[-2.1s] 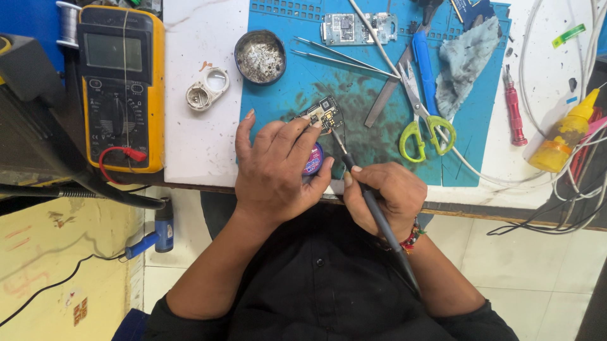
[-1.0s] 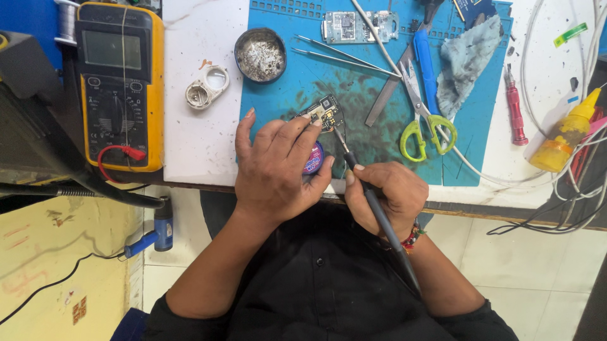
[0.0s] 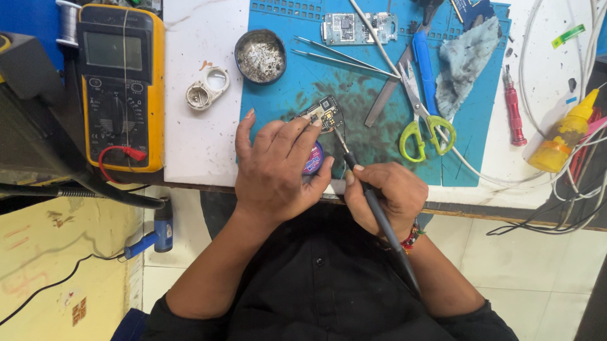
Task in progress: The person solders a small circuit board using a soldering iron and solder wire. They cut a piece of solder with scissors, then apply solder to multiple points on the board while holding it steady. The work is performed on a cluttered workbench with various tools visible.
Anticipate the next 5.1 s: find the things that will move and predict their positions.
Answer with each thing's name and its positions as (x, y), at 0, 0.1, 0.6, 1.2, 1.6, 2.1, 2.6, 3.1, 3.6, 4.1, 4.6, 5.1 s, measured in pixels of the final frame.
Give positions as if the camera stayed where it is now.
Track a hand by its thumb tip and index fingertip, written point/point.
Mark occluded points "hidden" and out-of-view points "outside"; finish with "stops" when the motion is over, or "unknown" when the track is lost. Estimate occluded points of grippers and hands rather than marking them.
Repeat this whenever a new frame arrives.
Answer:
grey soldering iron: (373, 204) (372, 205) (372, 204) (372, 204) (373, 205) (373, 205) (373, 205) (383, 203) (402, 139) (385, 113) (416, 170) (413, 213)
metal tweezers: (347, 60) (347, 60) (347, 60) (347, 60) (347, 60) (347, 60) (347, 60) (347, 60) (347, 60) (347, 60) (356, 112) (366, 171)
right hand: (351, 174)/(359, 171) (351, 175)/(358, 172) (350, 174)/(359, 170) (351, 174)/(358, 170) (351, 174)/(359, 171) (351, 174)/(359, 171) (351, 175)/(359, 171) (361, 172)/(373, 166) (391, 100)/(401, 79) (397, 72)/(388, 59) (409, 143)/(409, 134) (404, 177)/(413, 173)

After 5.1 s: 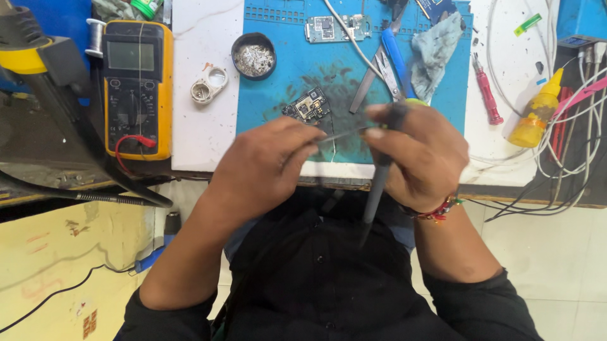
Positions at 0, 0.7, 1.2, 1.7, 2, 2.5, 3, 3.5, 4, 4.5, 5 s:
grey soldering iron: (383, 166) (390, 176) (386, 176) (386, 178) (364, 183) stops
metal tweezers: (341, 135) (279, 73) (278, 74) (273, 73) stops
left hand: (311, 148)/(318, 130) (296, 93)/(294, 88) (297, 91)/(295, 86) (294, 87)/(290, 83) stops
right hand: (374, 136)/(378, 127) (369, 146)/(373, 129) (362, 147)/(369, 131) (367, 152)/(371, 132) (343, 161)/(352, 152) (336, 156)/(343, 148) stops

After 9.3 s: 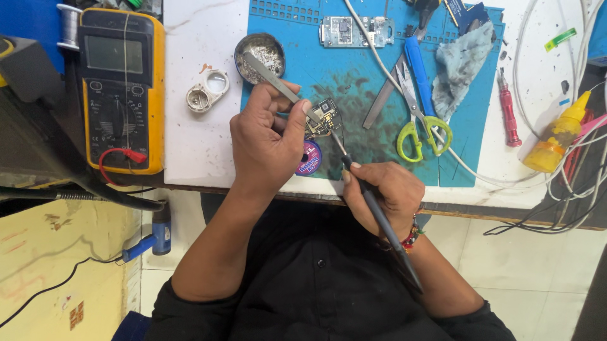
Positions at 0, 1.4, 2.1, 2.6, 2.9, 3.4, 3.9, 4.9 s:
metal tweezers: (282, 87) (281, 88) (281, 87) (281, 87) (281, 88) (282, 88) (293, 95) (284, 90)
left hand: (304, 102)/(295, 91) (305, 102)/(296, 91) (305, 102)/(296, 91) (305, 103)/(297, 92) (305, 103)/(296, 92) (305, 103)/(297, 92) (316, 112)/(306, 99) (307, 106)/(299, 95)
right hand: (349, 173)/(356, 168) (348, 172)/(355, 167) (349, 172)/(357, 167) (350, 171)/(357, 166) (349, 171)/(357, 166) (355, 171)/(364, 165) (359, 172)/(370, 168) (359, 174)/(369, 171)

